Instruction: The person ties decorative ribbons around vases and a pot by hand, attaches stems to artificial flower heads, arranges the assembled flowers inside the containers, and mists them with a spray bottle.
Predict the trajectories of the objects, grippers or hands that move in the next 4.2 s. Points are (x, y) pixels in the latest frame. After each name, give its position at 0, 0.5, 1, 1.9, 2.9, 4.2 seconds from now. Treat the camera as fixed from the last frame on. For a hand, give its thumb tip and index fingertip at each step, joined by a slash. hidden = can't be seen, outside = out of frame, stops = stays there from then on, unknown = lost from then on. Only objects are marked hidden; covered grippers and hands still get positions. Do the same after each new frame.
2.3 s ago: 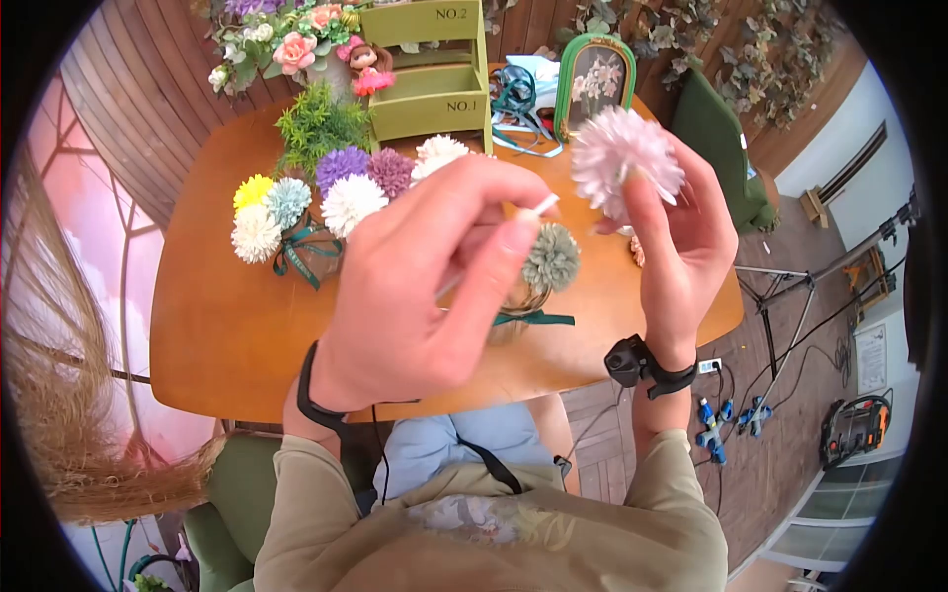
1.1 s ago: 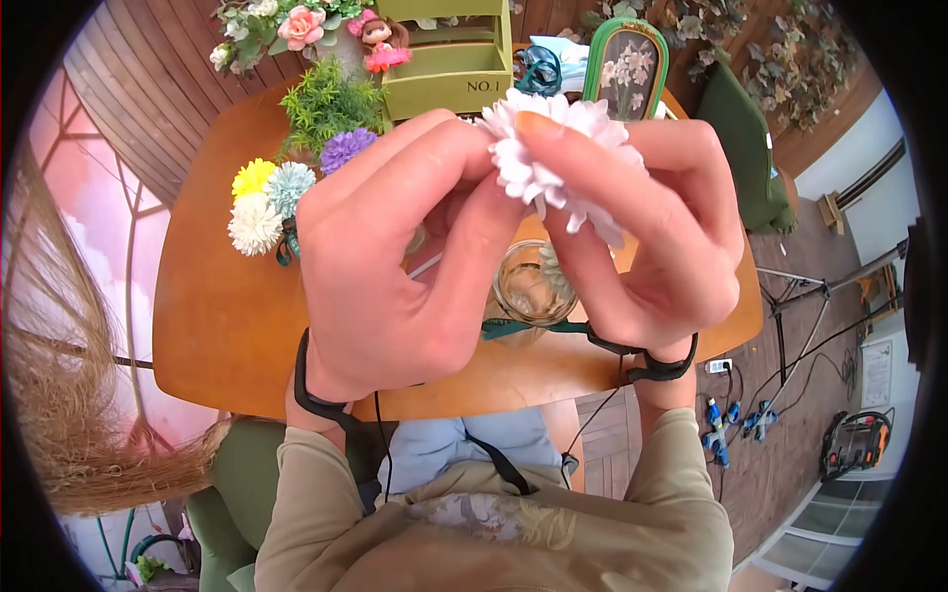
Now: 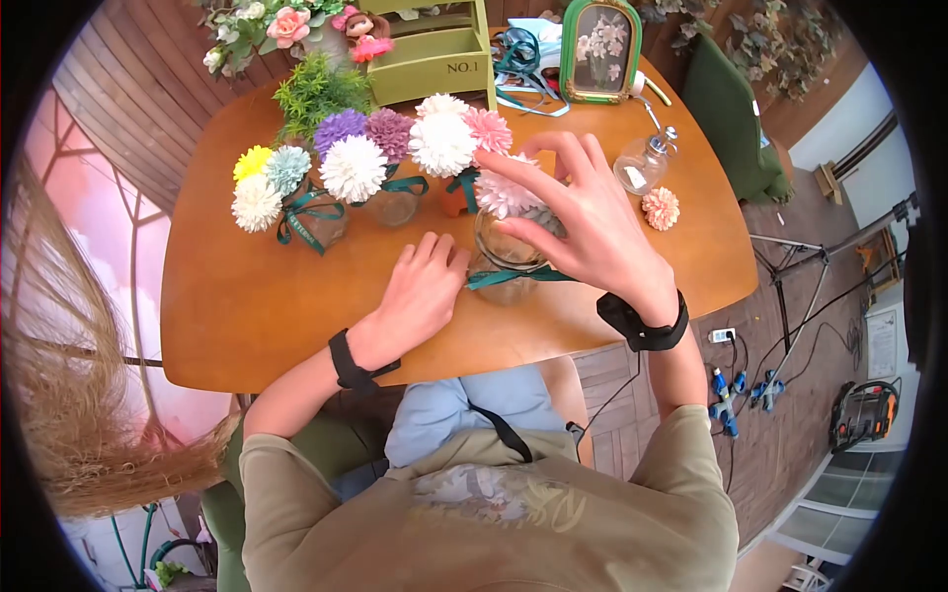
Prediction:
peach artificial flower: (661, 209) (661, 209) (642, 218) outside (430, 43) (402, 199)
thin white stem: hidden hidden (377, 216) (407, 172) (396, 165) hidden
left hand: (445, 279)/(454, 261) (416, 284)/(426, 271) (368, 234)/(387, 206) (431, 131)/(448, 96) (433, 107)/(440, 86) (374, 102)/(374, 97)
right hand: (508, 224)/(495, 162) (663, 199)/(678, 178) (648, 218)/(649, 203) (517, 48)/outside (488, 61)/(491, 15) (500, 249)/(479, 222)

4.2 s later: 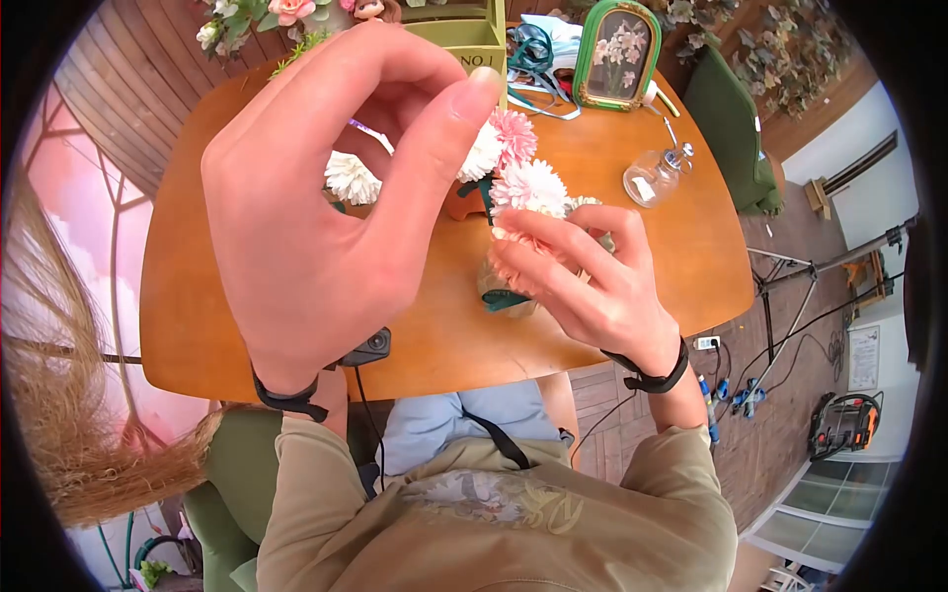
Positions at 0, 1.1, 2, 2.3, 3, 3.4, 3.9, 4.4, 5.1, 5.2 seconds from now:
pale pink artificial flower: (529, 189) (592, 136) (571, 88) stops
peach artificial flower: (521, 258) (587, 181) (563, 124) stops
sage green artificial flower: (584, 212) (636, 182) (615, 129) stops
wide glass jar with green ribbon: (507, 290) (569, 231) (549, 186) stops
clear glass spray bottle: (653, 175) (653, 175) (653, 175) (653, 188) (640, 232) (636, 228) (628, 237) (621, 252) (607, 247) (598, 256)
left hand: (433, 94)/(427, 86) (418, 84)/(414, 87) (370, 58)/(377, 57) (339, 59)/(350, 58) (299, 62)/(317, 61) (264, 69)/(292, 57) (267, 65)/(297, 57) (259, 72)/(290, 60) (249, 78)/(278, 63) (248, 77)/(277, 62)
right hand: (527, 268)/(514, 241) (569, 229)/(599, 205) (675, 148)/(684, 146) (679, 162)/(684, 158) (692, 169)/(675, 153) (687, 168)/(669, 157) (683, 169)/(671, 153) (672, 173)/(656, 160) (655, 174)/(644, 162) (646, 179)/(636, 163)

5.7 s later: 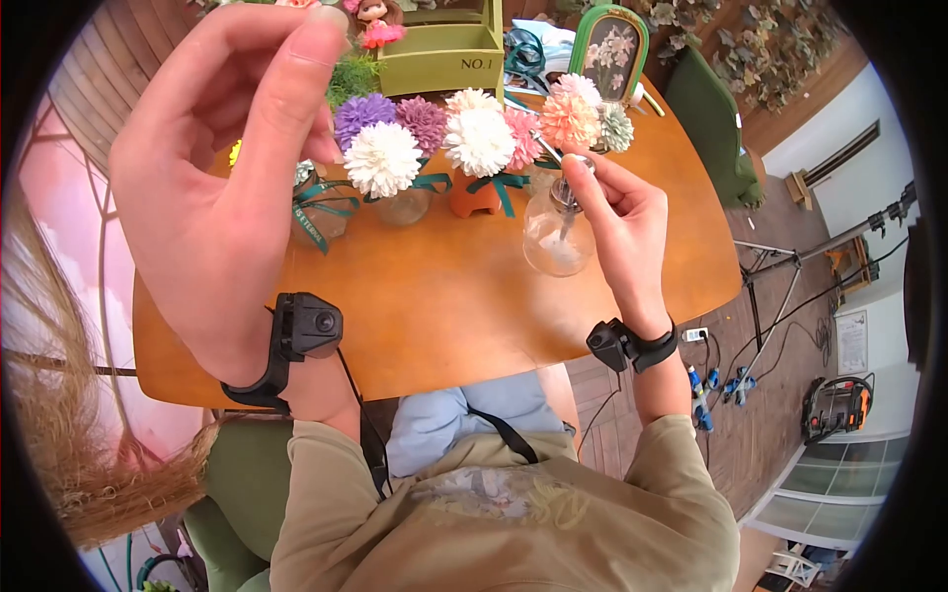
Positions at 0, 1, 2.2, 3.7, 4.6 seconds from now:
peach artificial flower: (570, 121) (570, 121) (570, 121) (625, 98) (673, 248)
sage green artificial flower: (613, 127) (613, 127) (613, 127) hidden (660, 289)
clear glass spray bottle: (558, 229) (385, 258) (644, 174) (632, 162) (632, 162)
left hand: (306, 42)/(326, 40) (189, 79)/(229, 61) (314, 41)/(339, 31) (525, 92)/(506, 90) (633, 290)/(618, 292)
right hand: (569, 162)/(565, 149) (326, 168)/(341, 177) (680, 137)/(669, 137) (610, 90)/(630, 80) (677, 229)/(667, 232)

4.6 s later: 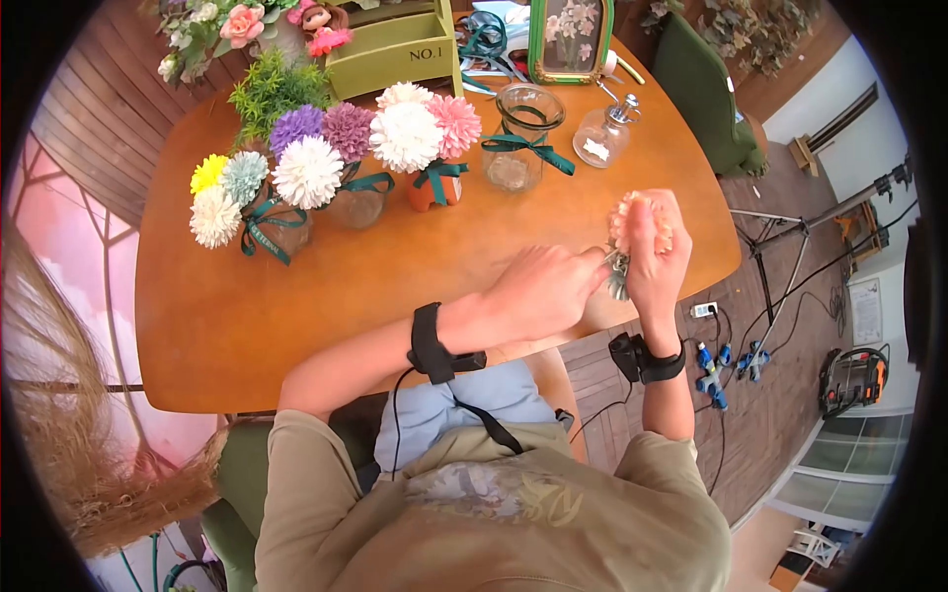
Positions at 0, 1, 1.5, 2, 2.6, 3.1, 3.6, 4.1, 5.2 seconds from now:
peach artificial flower: (637, 225) (614, 202) (604, 203) stops
sage green artificial flower: (619, 274) (622, 245) (623, 230) stops
white, cream and pink flower bunch: (419, 127) (419, 127) (419, 127) (400, 123) (511, 236) (610, 212) (590, 231) hidden hidden
purple, mauve and white flower bunch: (315, 151) (315, 151) (315, 151) (315, 151) (315, 151) (315, 151) (315, 151) (315, 151) (545, 187)
bundle of white stems: (609, 256) (484, 282) (474, 272) stops
left hand: (595, 276)/(581, 278) (449, 288)/(451, 278) (444, 294)/(450, 273) (445, 296)/(450, 281) (477, 288)/(472, 234) (453, 292)/(463, 278) (448, 298)/(454, 288) (429, 287)/(436, 261) (477, 263)/(450, 229)
right hand: (639, 204)/(630, 208) (610, 205)/(619, 161) (548, 158)/(565, 98) (380, 139)/(388, 101) (504, 207)/(505, 195) (594, 209)/(605, 195) (564, 258)/(577, 199) (297, 213)/(266, 134) (542, 172)/(570, 156)

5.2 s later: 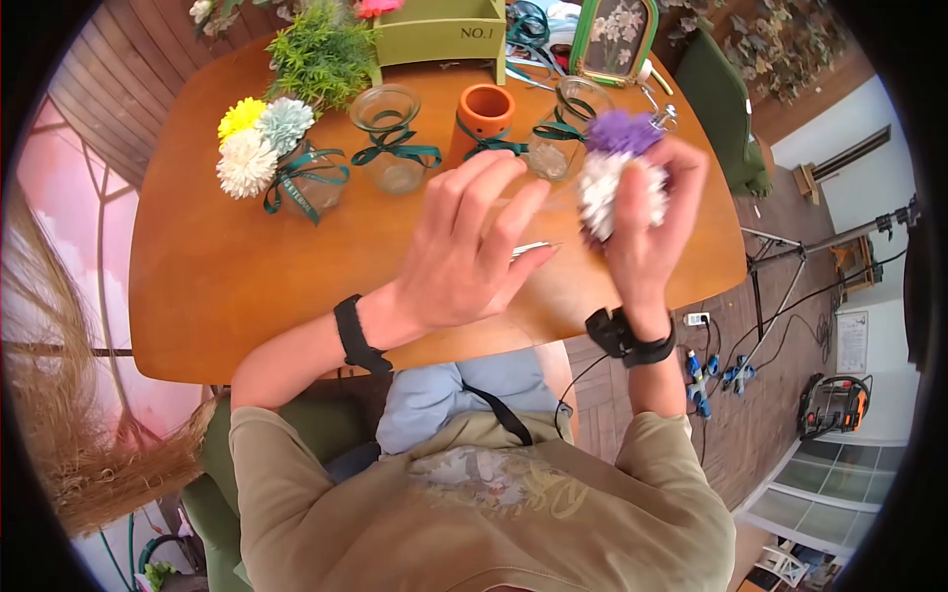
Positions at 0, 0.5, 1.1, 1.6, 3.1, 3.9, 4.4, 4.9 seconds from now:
purple, mauve and white flower bunch: (621, 178) (586, 229) (644, 143) (607, 167) (619, 168) stops
yellow, cream and blue flower bunch: (258, 141) (258, 141) (258, 141) (258, 141) (236, 45) (600, 182) (563, 190) (708, 184)
left hand: (544, 241)/(536, 202) (525, 264)/(517, 258) (484, 248)/(485, 243) (471, 264)/(476, 250) (478, 240)/(499, 218) (541, 247)/(522, 151) (526, 256)/(517, 264) (488, 257)/(520, 235)
right hand: (625, 163)/(647, 153) (583, 217)/(605, 212) (639, 140)/(656, 121) (614, 170)/(619, 138) (194, 35)/outside (599, 163)/(604, 157) (537, 192)/(558, 169) (697, 165)/(710, 154)

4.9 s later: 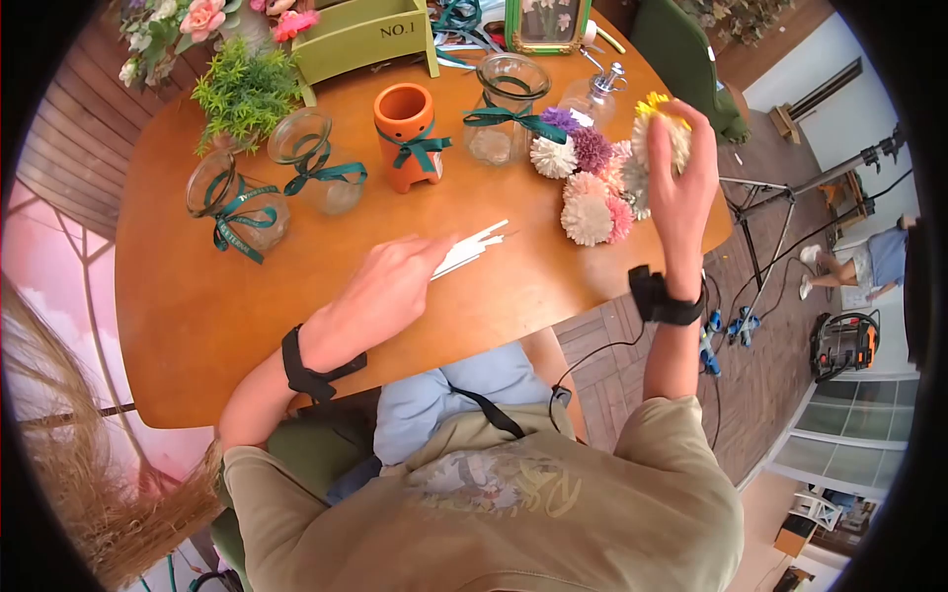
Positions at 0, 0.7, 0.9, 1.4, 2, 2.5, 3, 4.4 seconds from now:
yellow, cream and blue flower bunch: (656, 145) (610, 153) stops
orange terracotta pot: (407, 138) (407, 138) (407, 138) (402, 137) (433, 177) (440, 170) (445, 169) (454, 166)
dark green ribbon: (413, 147) (413, 147) (413, 147) (414, 158) (450, 201) (446, 200) (449, 200) (435, 202)
bundle of white stems: (468, 250) (472, 248) (454, 281) stops
left hand: (431, 265)/(462, 235) (431, 269)/(428, 251) (416, 280)/(427, 263) (430, 276)/(424, 258) (432, 215)/(390, 156) (449, 209)/(411, 126) (458, 209)/(414, 136) (436, 214)/(412, 140)
right hand: (647, 124)/(661, 108) (636, 121)/(650, 96) (603, 104)/(608, 88) (377, 129)/(390, 88) (430, 173)/(427, 123) (471, 207)/(478, 194) (484, 204)/(487, 198) (445, 245)/(403, 215)

